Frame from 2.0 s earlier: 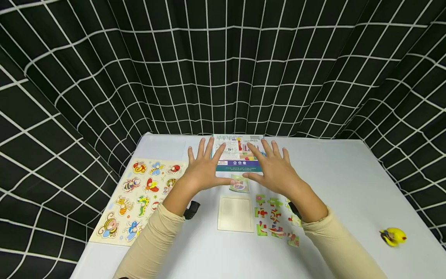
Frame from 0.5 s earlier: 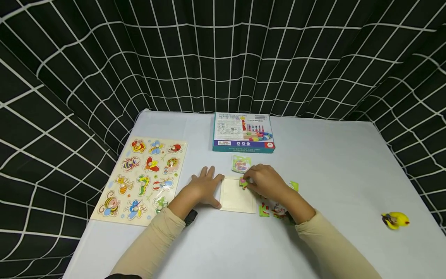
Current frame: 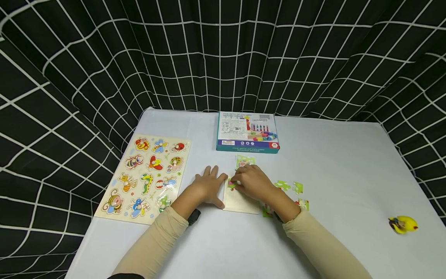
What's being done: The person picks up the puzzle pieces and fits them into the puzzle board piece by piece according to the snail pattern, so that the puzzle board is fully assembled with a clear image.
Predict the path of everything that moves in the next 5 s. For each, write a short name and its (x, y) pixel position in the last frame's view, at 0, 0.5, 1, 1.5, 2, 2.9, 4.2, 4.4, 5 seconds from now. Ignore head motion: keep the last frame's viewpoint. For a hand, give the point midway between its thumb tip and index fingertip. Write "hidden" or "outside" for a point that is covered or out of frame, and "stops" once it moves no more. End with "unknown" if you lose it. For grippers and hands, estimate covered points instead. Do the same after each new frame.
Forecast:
green edge puzzle piece: (283, 185) (283, 185) (282, 185) (283, 185) (250, 183) (240, 184) stops
light green corner puzzle piece: (298, 188) (298, 188) (298, 188) (298, 188) (298, 188) (298, 188) (298, 187) (286, 185) (253, 187)
right hand: (238, 186) (242, 189) (284, 186) (287, 187) (258, 185) (246, 186) (306, 188) (294, 186) (258, 187)

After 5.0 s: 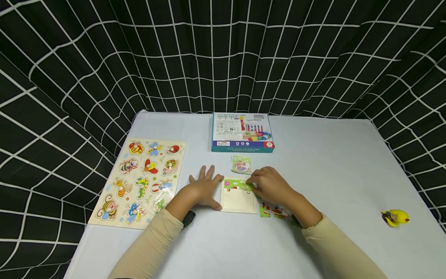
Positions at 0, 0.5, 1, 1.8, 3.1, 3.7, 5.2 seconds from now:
green and red edge puzzle piece: hidden hidden hidden (264, 192) (230, 192) stops
red snail shell center puzzle piece: (278, 197) (278, 197) (278, 197) (278, 197) (278, 197) hidden (245, 195)
right hand: (254, 187) (254, 187) (256, 186) (268, 194) (233, 194) (260, 191) (250, 197)

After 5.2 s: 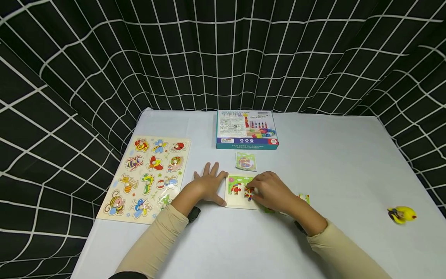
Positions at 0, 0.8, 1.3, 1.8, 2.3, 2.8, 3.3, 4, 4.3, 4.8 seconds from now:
green edge puzzle piece with red tab: (304, 198) (304, 198) (303, 198) (302, 197) (297, 197) (257, 192) (251, 191) stops
right hand: (254, 194) (247, 192) (261, 190) (306, 198) (303, 198) (264, 195) (255, 194) (268, 204) (273, 208) (272, 203)

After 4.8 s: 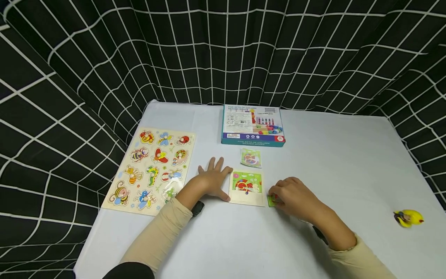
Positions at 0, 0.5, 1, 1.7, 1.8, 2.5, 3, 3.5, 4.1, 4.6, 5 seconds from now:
green corner puzzle piece with red tip: (272, 200) (241, 196) (238, 195) stops
red and purple striped puzzle piece: (289, 206) (289, 206) (289, 206) (289, 206) (289, 206) (289, 206) (277, 202) (247, 196) stops
right hand: (277, 202) (247, 197) (242, 196) (243, 198) (244, 200) (293, 209) (283, 203) (253, 199) (252, 200) (293, 206) (308, 219)

